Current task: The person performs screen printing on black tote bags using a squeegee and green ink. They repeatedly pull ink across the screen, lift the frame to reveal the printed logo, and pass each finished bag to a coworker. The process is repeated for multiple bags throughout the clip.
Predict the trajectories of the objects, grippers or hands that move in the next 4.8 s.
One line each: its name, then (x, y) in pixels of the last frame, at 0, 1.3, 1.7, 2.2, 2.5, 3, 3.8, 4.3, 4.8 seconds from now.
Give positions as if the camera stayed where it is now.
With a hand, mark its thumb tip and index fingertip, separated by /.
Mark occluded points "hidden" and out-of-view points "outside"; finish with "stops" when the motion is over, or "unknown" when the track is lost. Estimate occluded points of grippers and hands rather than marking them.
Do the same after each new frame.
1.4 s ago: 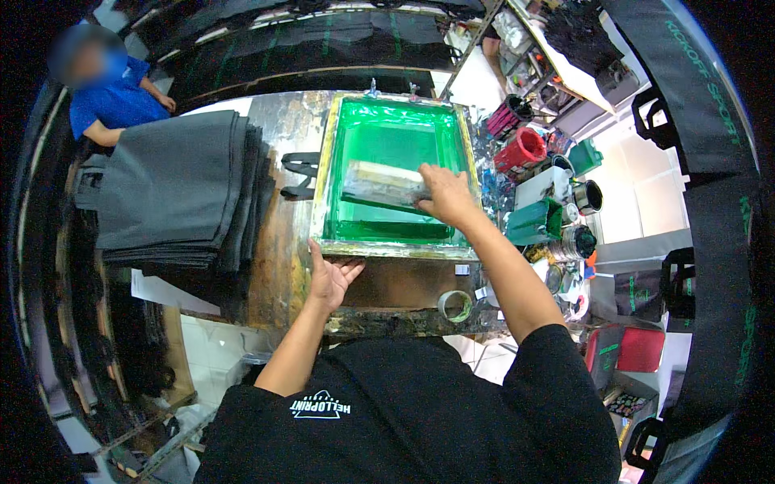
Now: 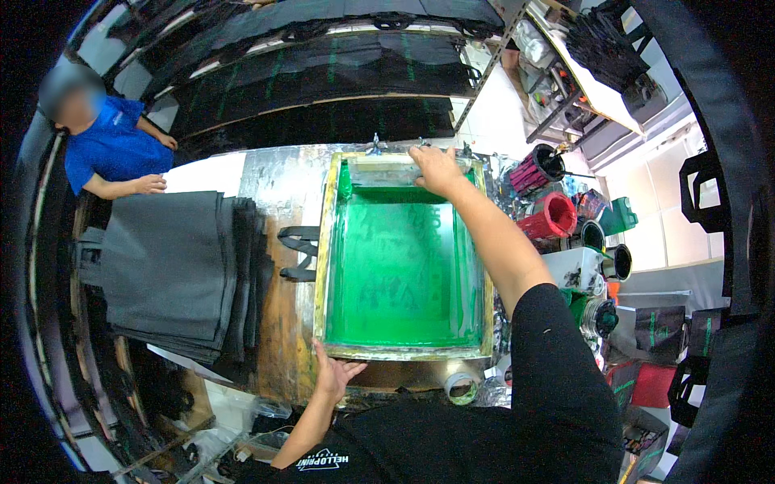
wooden squeegee: (390, 173) (400, 175) (397, 215) (397, 295) (397, 328) (389, 325) (391, 323) (390, 202) (392, 166)
screen printing frame with green ink: (403, 258) (404, 255) (404, 255) (404, 255) (404, 255) (404, 255) (411, 247) (414, 202) (414, 185)
black tote bag: (299, 253) (299, 253) (299, 253) (299, 253) (299, 253) (299, 253) (299, 253) (299, 253) (403, 251)
left hand: (311, 339)/(336, 340) (384, 181)/(362, 172) (380, 222)/(359, 212) (379, 304)/(359, 295) (378, 337)/(361, 326) (346, 345)/(314, 312) (334, 333)/(297, 301) (330, 287)/(287, 269) (337, 293)/(321, 283)
right hand: (420, 180)/(414, 152) (430, 181)/(425, 169) (431, 217)/(424, 207) (434, 295)/(425, 287) (432, 327)/(424, 318) (422, 337)/(417, 320) (433, 333)/(430, 303) (422, 219)/(467, 177) (417, 184)/(474, 141)

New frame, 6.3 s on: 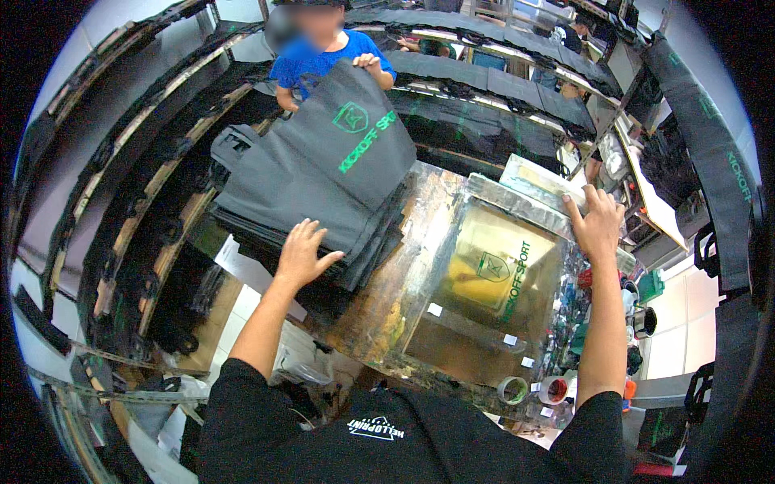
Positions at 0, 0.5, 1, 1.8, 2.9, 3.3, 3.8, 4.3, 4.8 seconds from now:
wooden squeegee: (541, 185) (543, 192) (547, 186) (549, 180) (537, 215) (493, 287) (476, 307) (496, 247) (503, 211)
screen printing frame with green ink: (533, 208) (531, 214) (537, 212) (540, 212) (529, 244) (507, 271) (503, 273) (501, 274) (491, 281)
black tote bag: (285, 196) (313, 185) (352, 204) (478, 267) (421, 236) stops
left hand: (338, 252)/(321, 230) (346, 244)/(331, 243) (418, 270)/(410, 265) (483, 350)/(493, 310) (437, 226)/(471, 229) (411, 281)/(415, 296) (412, 290)/(421, 309) (412, 294)/(421, 311) (406, 302)/(408, 328)
right hand: (567, 199)/(586, 191) (561, 205)/(581, 197) (562, 196)/(582, 197) (563, 186)/(584, 184) (541, 227)/(565, 219) (514, 297)/(518, 281) (504, 325)/(508, 305) (518, 265)/(522, 245) (523, 226)/(527, 205)

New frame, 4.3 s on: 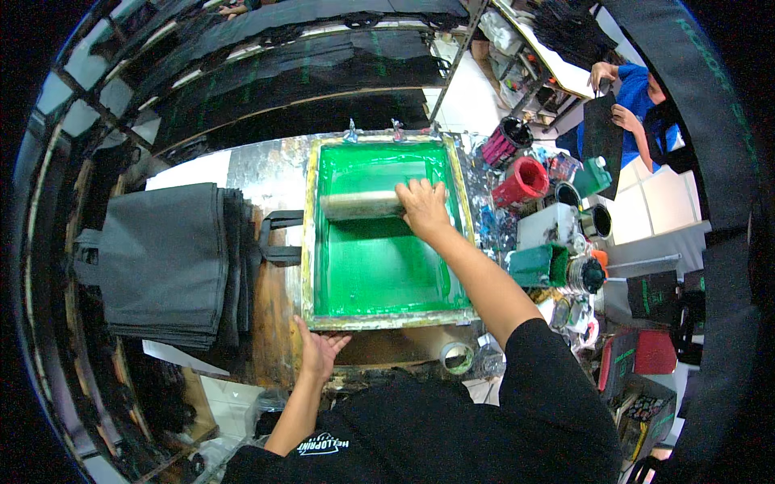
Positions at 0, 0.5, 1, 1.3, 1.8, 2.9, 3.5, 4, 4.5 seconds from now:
wooden squeegee: (369, 204) (365, 154) (364, 161) (374, 156) (379, 168) (386, 293) (381, 300) (380, 314) (374, 267)
left hand: (292, 316)/(322, 313) (297, 318)/(323, 328) (348, 221)/(327, 209) (361, 167)/(337, 156) (362, 177)/(339, 171) (371, 305)/(347, 297) (341, 324)/(306, 293) (329, 330)/(307, 304) (308, 291)/(277, 266)
right hand: (406, 212)/(399, 189) (397, 159)/(392, 133) (398, 164)/(393, 152) (408, 162)/(403, 150) (413, 176)/(410, 165) (430, 298)/(424, 282) (425, 305)/(418, 288) (418, 325)/(405, 307) (429, 274)/(426, 245)

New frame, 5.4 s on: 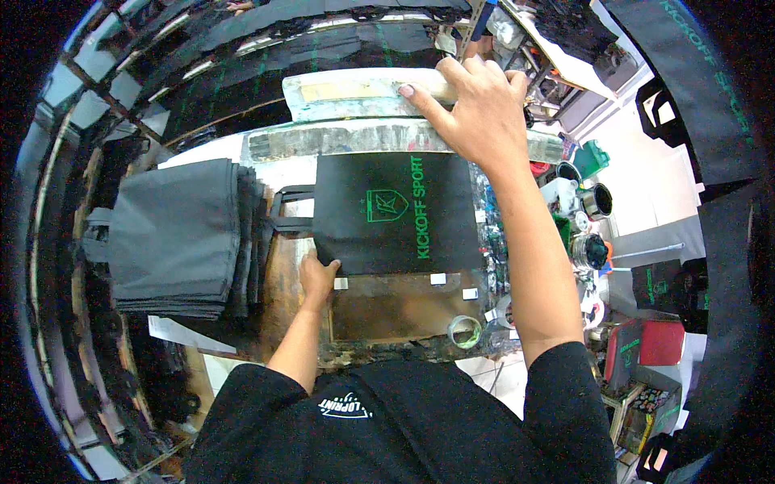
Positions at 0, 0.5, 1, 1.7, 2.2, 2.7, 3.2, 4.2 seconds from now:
black tote bag: (395, 213) (389, 211) (252, 191) (222, 205) (187, 206) (123, 242) stops
black tote bag: (172, 232) (172, 232) (172, 232) (172, 232) (172, 232) (172, 232) (172, 232) (343, 214)
left hand: (336, 260)/(318, 253) (317, 228)/(308, 211) (176, 171)/(177, 146) (155, 225)/(145, 223) (134, 243)/(114, 246) (214, 275)/(194, 262) (216, 275)/(198, 264) (413, 282)/(397, 250)
right hand: (405, 96)/(447, 81) (412, 97)/(450, 84) (420, 96)/(449, 75) (431, 100)/(461, 80) (432, 99)/(456, 80) (437, 95)/(458, 79) (434, 97)/(455, 70) (410, 98)/(435, 73)

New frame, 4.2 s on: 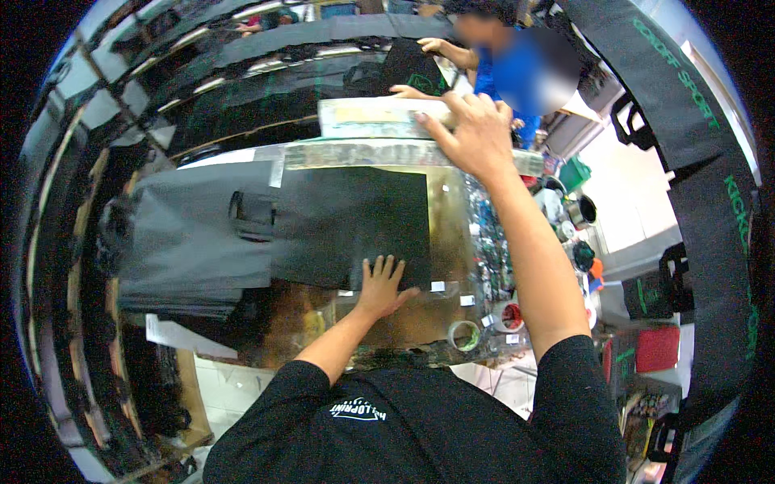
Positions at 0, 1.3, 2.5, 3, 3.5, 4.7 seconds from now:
wooden squeegee: (390, 119) (393, 114) (391, 240) (387, 270) (383, 184) (389, 169)
screen printing frame with green ink: (406, 154) (409, 151) (395, 217) (398, 220) (396, 227) (399, 218)
black tote bag: (349, 227) (398, 228) (298, 219) stops
left hand: (413, 291)/(398, 262) (428, 319)/(408, 277) (313, 286)/(340, 287) (315, 287)/(337, 293) (312, 293)/(329, 307) (375, 174)/(351, 169)
right hand: (420, 121)/(439, 100) (417, 117)/(448, 110) (436, 256)/(434, 228) (429, 281)/(425, 255) (417, 195)/(415, 173) (420, 177)/(419, 167)

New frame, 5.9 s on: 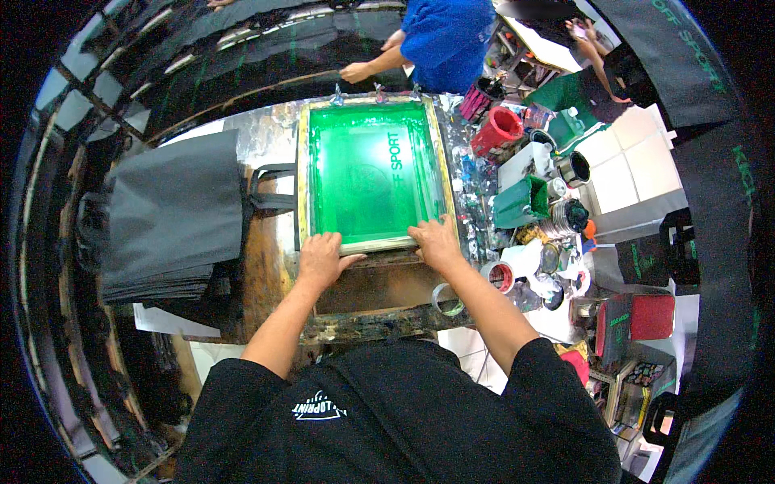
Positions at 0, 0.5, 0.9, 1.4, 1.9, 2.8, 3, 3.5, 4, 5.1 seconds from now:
wooden squeegee: (377, 246) (368, 256) (368, 249) (373, 122) (356, 69) (354, 61) (358, 68) (353, 74) stops
screen printing frame with green ink: (373, 177) (373, 177) (376, 178) (379, 152) (372, 110) (371, 104) (375, 106) (367, 107) stops
black tote bag: (271, 188) (271, 188) (271, 188) (271, 188) (376, 189) (203, 203) (184, 214) (74, 210) stops
left hand: (360, 261)/(336, 244) (326, 281)/(299, 259) (323, 281)/(297, 257) (287, 171)/(263, 155) (320, 246)/(289, 236) (113, 221)/(109, 206) (107, 244)/(99, 239) (203, 264)/(191, 261) (230, 246)/(208, 242) (235, 216)/(235, 215)
right hand: (419, 256)/(413, 238) (405, 265)/(398, 242) (408, 257)/(401, 237) (413, 129)/(421, 101) (388, 65)/(419, 47) (393, 59)/(426, 45) (399, 67)/(427, 48) (403, 71)/(431, 52) (411, 68)/(434, 54) (401, 73)/(429, 56)

